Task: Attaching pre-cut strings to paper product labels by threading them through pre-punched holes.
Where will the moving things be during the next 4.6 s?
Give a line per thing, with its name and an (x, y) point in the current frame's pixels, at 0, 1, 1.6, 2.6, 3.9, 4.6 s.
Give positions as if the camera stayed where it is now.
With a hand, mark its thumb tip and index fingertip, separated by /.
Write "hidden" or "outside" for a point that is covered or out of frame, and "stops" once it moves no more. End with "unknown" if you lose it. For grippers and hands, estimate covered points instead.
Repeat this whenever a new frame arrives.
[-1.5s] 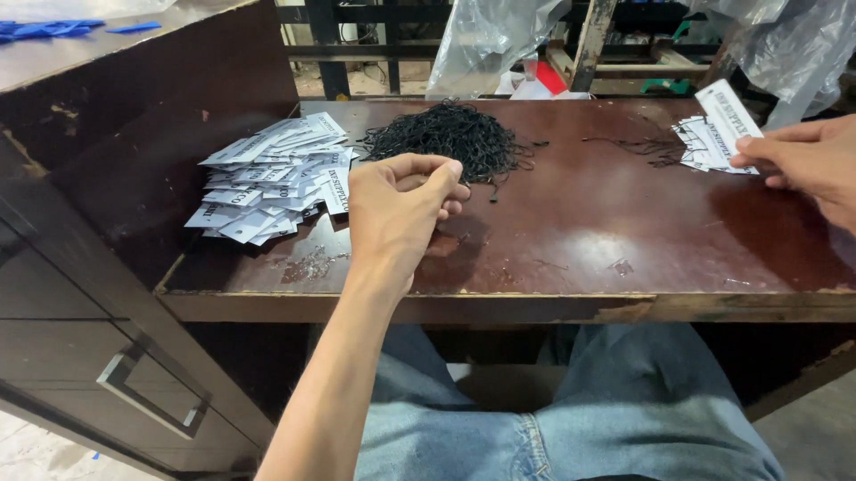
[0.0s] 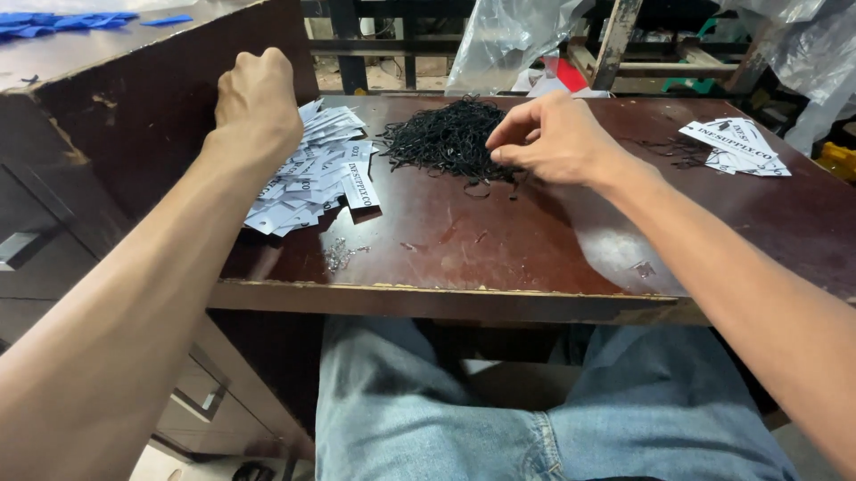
white printed paper label: hidden (358, 64) (476, 118) (454, 135) stops
thin black string: hidden hidden (500, 146) (497, 164) (501, 162) (498, 158)
left hand: (261, 86)/(285, 106) (347, 90)/(351, 72) (470, 116)/(431, 101) (430, 117)/(422, 123) (486, 151)/(449, 143) (487, 146)/(454, 139)
right hand: (494, 156)/(488, 151) (477, 123)/(473, 127) (509, 136)/(501, 130) (496, 150)/(498, 148) (500, 151)/(488, 154) (500, 148)/(499, 143)

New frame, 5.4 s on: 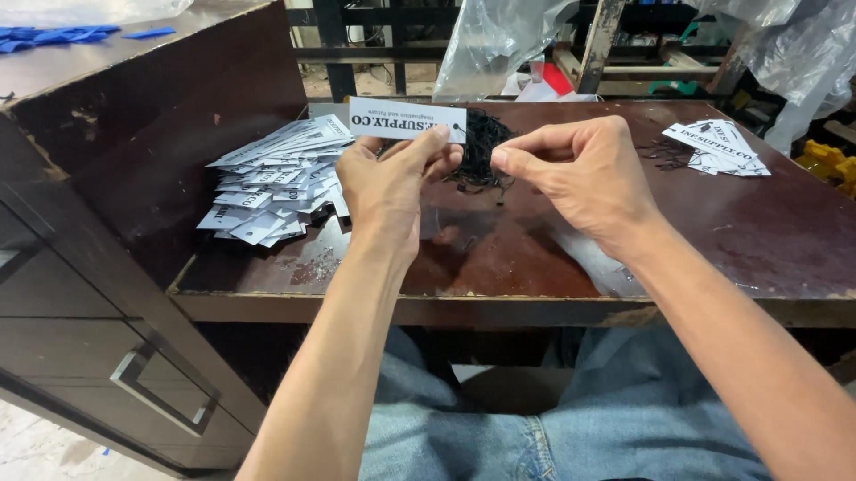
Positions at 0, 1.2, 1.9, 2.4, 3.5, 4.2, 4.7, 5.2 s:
white printed paper label: (408, 122) (394, 126) (385, 127) (378, 127) (362, 87) (409, 95) (418, 109) (418, 94)
thin black string: (476, 142) (496, 139) (505, 143) (513, 146) (512, 130) (537, 169) (542, 169) (542, 162)
left hand: (445, 128)/(420, 130) (429, 130)/(394, 139) (422, 130)/(373, 140) (415, 129)/(363, 137) (398, 103)/(366, 112) (422, 127)/(420, 116) (431, 136)/(427, 124) (424, 136)/(436, 135)
right hand: (495, 156)/(493, 143) (556, 149)/(556, 149) (583, 160)/(584, 158) (609, 161)/(609, 162) (623, 150)/(620, 153) (631, 143)/(633, 149) (634, 160)/(636, 163) (622, 163)/(624, 163)

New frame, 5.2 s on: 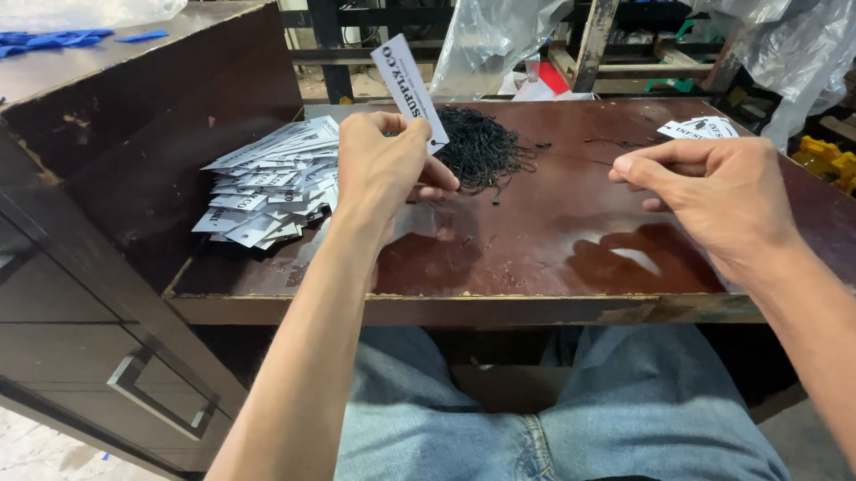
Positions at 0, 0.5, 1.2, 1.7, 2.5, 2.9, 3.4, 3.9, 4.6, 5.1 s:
white printed paper label: (409, 94) (441, 140) (493, 174) (710, 117) (713, 141) stops
white printed paper label: hidden hidden hidden hidden hidden hidden hidden (336, 96) (460, 167) (456, 166)
thin black string: (538, 160) (539, 181) (511, 208) (657, 144) hidden hidden hidden hidden hidden hidden
thin black string: hidden hidden hidden hidden (395, 200) (395, 200) (395, 200) (396, 204) (474, 175) (475, 169)
left hand: (419, 136)/(431, 134) (449, 151)/(460, 169) (487, 156)/(485, 148) (446, 180)/(437, 147) (268, 141)/(278, 124) (254, 121)/(281, 120) (253, 135)/(270, 126) (335, 116)/(343, 100) (473, 182)/(459, 157) (470, 184)/(464, 154)
right hand: (617, 161)/(619, 160) (609, 166)/(607, 164) (545, 179)/(536, 186) (733, 131)/(738, 133) (642, 151)/(646, 157) (526, 184)/(525, 177) (429, 202)/(420, 196) (449, 183)/(441, 201) (468, 171)/(474, 149) (473, 166)/(475, 146)

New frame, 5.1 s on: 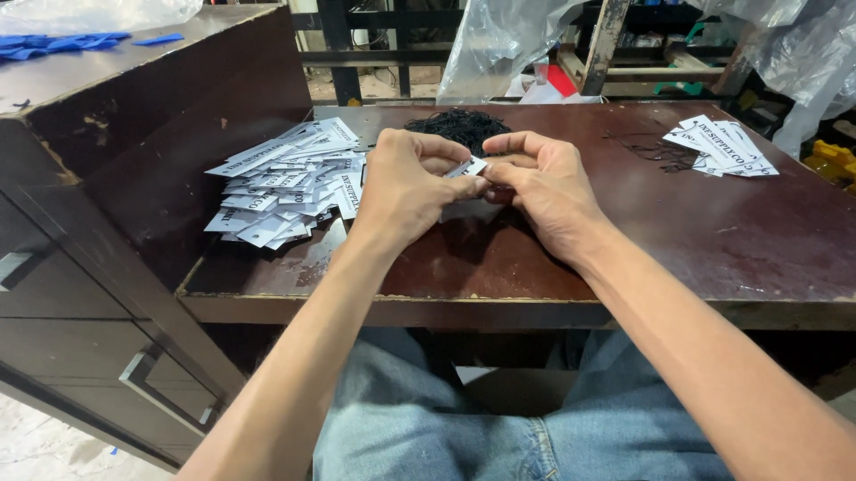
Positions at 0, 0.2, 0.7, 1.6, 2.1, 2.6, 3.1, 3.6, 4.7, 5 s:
white printed paper label: (464, 170) (463, 173) (450, 207) (466, 197) (433, 163) (421, 149) (451, 135) (509, 132) (720, 142) (720, 142)
thin black string: (483, 172) (484, 172) (477, 163) (471, 161) (451, 132) (465, 142) (474, 162) (489, 172) hidden hidden
left hand: (479, 188)/(473, 158) (479, 187)/(475, 155) (477, 174)/(471, 153) (450, 175)/(452, 158) (411, 147)/(411, 128) (395, 135)/(396, 121) (431, 119)/(420, 111) (452, 126)/(447, 131) (299, 123)/(318, 121) (309, 144)/(295, 131)
right hand: (481, 169)/(483, 149) (484, 167)/(484, 149) (470, 171)/(475, 155) (485, 144)/(479, 140) (511, 144)/(511, 129) (556, 166)/(555, 148) (525, 184)/(523, 175) (552, 179)/(541, 174) (604, 165)/(608, 172) (569, 173)/(570, 186)

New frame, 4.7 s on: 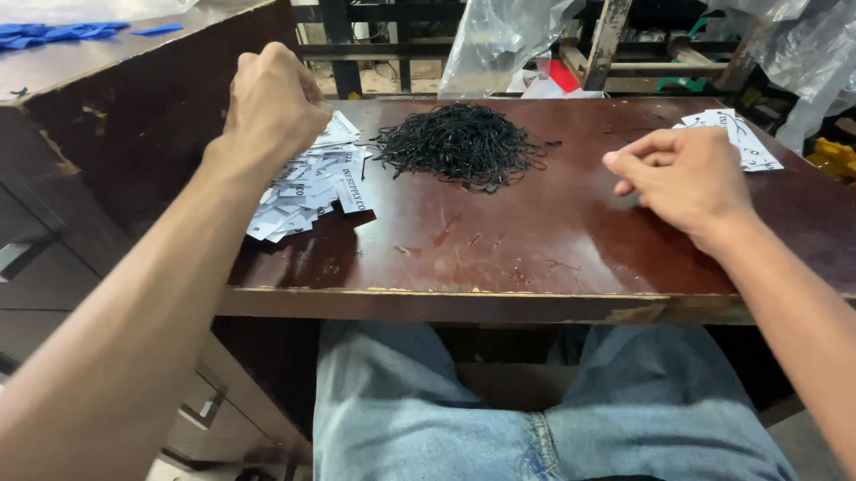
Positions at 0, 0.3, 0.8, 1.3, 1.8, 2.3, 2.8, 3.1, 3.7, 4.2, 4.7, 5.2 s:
white printed paper label: hidden hidden hidden (319, 92) (342, 97) (425, 136) (437, 158) (460, 152) (458, 170) stops
thin black string: hidden hidden hidden (395, 173) (404, 164) (476, 150) (480, 159) (482, 156) (483, 161) stops
left hand: (301, 114)/(320, 112) (311, 136)/(297, 122) (264, 111)/(291, 113) (273, 94)/(292, 98) (332, 102)/(300, 61) (429, 154)/(409, 133) (448, 146)/(442, 135) (455, 129)/(466, 138) (465, 147)/(469, 149) stops
right hand: (608, 158)/(612, 165) (572, 166)/(574, 179) (506, 171)/(507, 167) (396, 167)/(390, 171) (398, 155)/(405, 160) (484, 129)/(478, 136) (484, 146)/(482, 135) (477, 141)/(479, 133) (473, 149)/(472, 144) (476, 153)/(473, 146) (475, 146)/(474, 142) (472, 147)/(474, 145)

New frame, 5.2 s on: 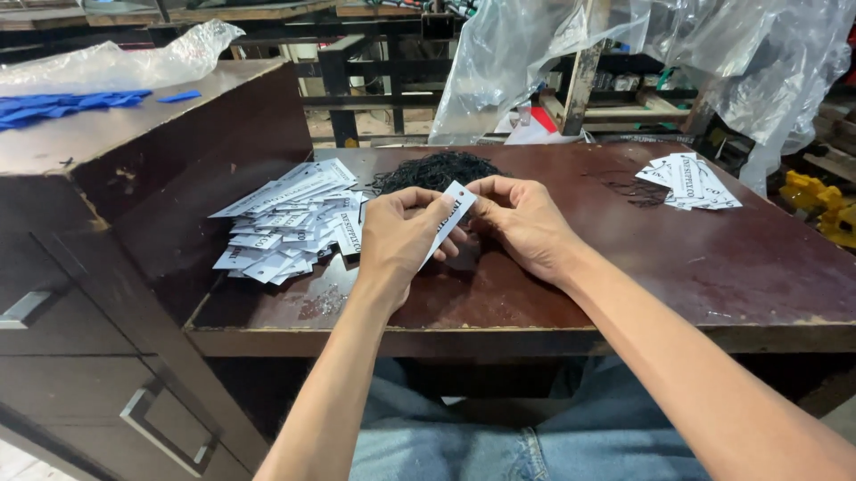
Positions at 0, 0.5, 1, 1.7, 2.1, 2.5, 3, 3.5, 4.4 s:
white printed paper label: (448, 219) (449, 216) (444, 217) (442, 221) (436, 216) (428, 205) (405, 210) (397, 212) (393, 206)
thin black string: (469, 211) (463, 198) (455, 205) (461, 186) (459, 181) (457, 185) (451, 186) (464, 187) (483, 189)
left hand: (452, 201)/(456, 202) (449, 201)/(451, 203) (450, 200)/(453, 206) (446, 200)/(445, 194) (437, 195)/(435, 188) (433, 186)/(431, 181) (410, 189)/(406, 185) (401, 192)/(400, 188) (400, 185)/(393, 186)
right hand: (456, 197)/(459, 194) (460, 204)/(448, 197) (449, 194)/(450, 199) (469, 179)/(469, 168) (473, 182)/(478, 173) (480, 207)/(481, 199) (490, 204)/(492, 195) (520, 198)/(521, 187) (558, 214)/(558, 214)

